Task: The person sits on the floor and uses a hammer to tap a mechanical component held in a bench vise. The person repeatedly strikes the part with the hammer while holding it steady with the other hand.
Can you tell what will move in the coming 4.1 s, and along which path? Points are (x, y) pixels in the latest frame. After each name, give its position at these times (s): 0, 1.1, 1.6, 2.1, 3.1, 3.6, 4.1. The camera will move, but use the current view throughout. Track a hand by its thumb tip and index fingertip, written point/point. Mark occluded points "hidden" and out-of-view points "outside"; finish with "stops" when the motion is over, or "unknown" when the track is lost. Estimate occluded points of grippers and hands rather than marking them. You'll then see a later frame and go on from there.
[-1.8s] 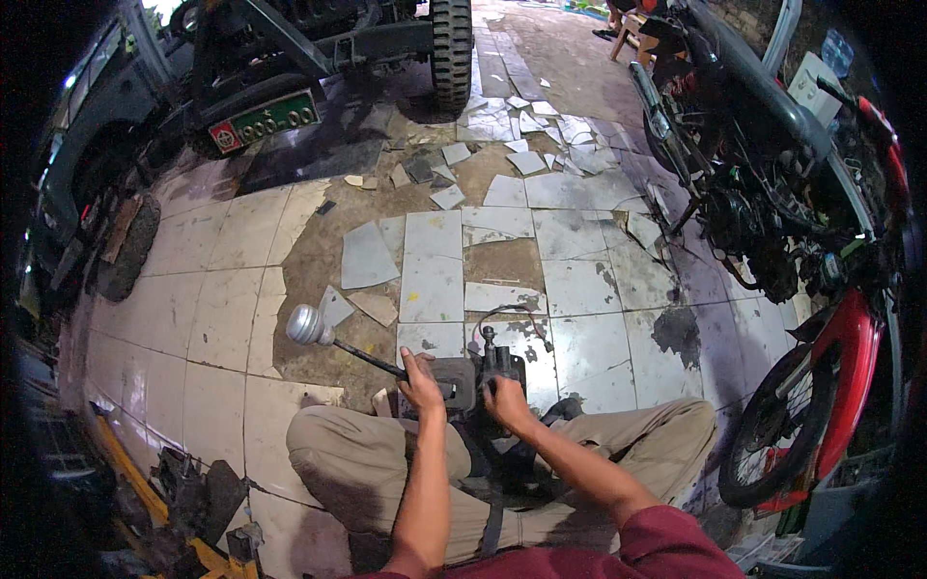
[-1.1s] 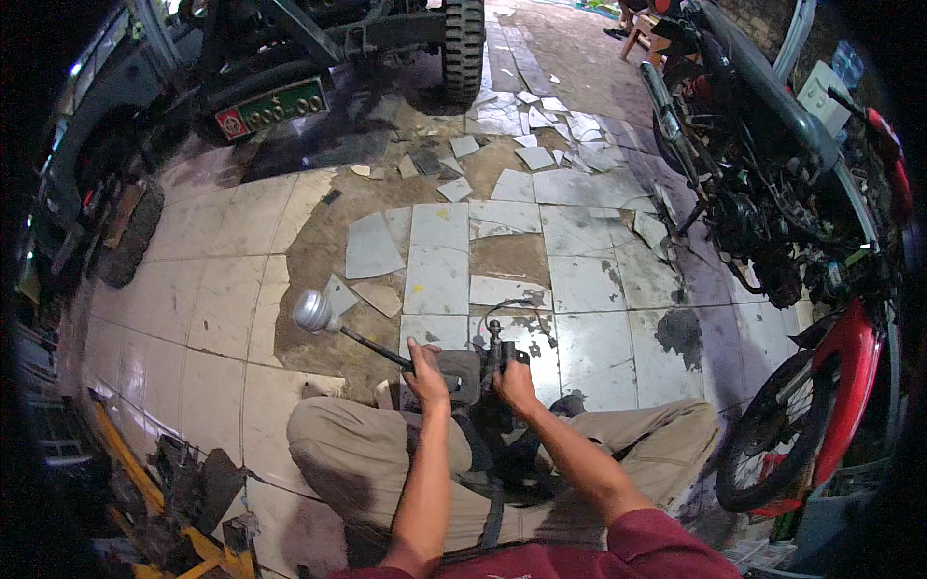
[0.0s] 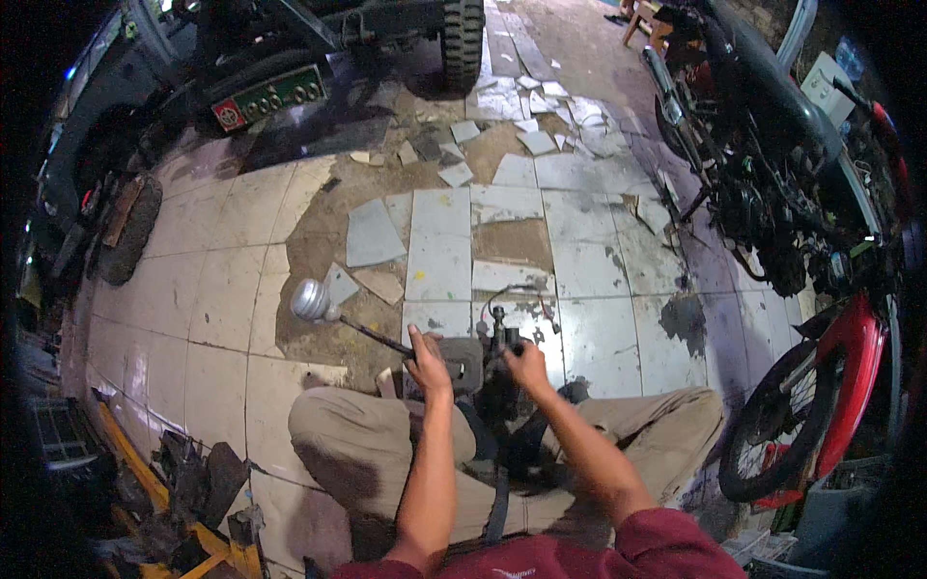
right hand: (501, 346)/(511, 346) (500, 406)/(494, 363) (499, 389)/(490, 360) (518, 394)/(511, 358) (504, 399)/(498, 367) (513, 394)/(506, 362) (508, 406)/(504, 372)

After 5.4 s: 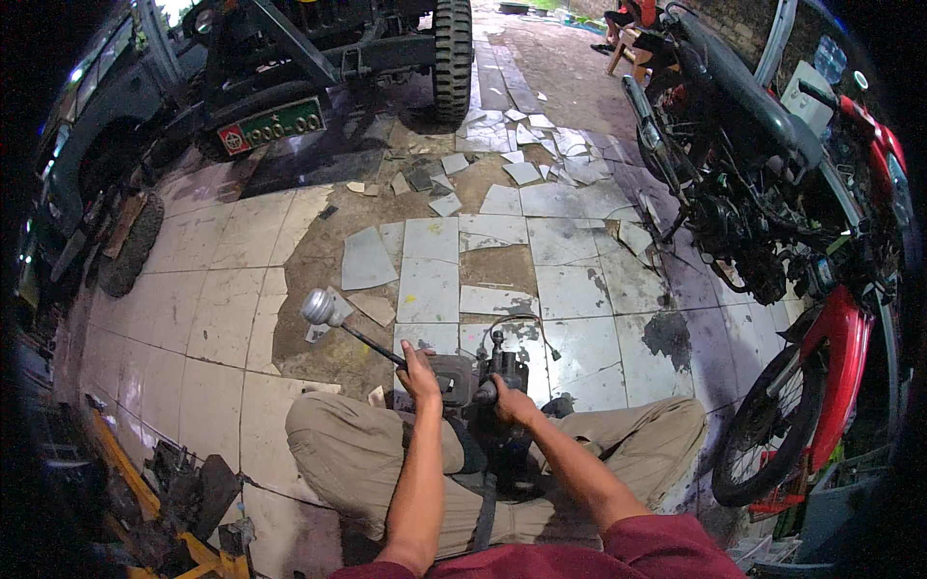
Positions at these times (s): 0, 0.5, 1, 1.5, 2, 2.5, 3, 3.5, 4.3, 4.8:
left hand: (402, 341)/(424, 359) (401, 343)/(425, 359) (405, 341)/(424, 363) (397, 337)/(419, 350) (398, 335)/(416, 359) (379, 349)/(409, 357) (384, 350)/(415, 363) stops
right hand: (500, 409)/(498, 371) (497, 417)/(497, 382) (501, 417)/(501, 380) (508, 397)/(498, 368) (553, 355)/(555, 354) (481, 418)/(491, 381) (492, 409)/(490, 372) (496, 426)/(489, 382) (489, 431)/(492, 383) (488, 412)/(491, 376)

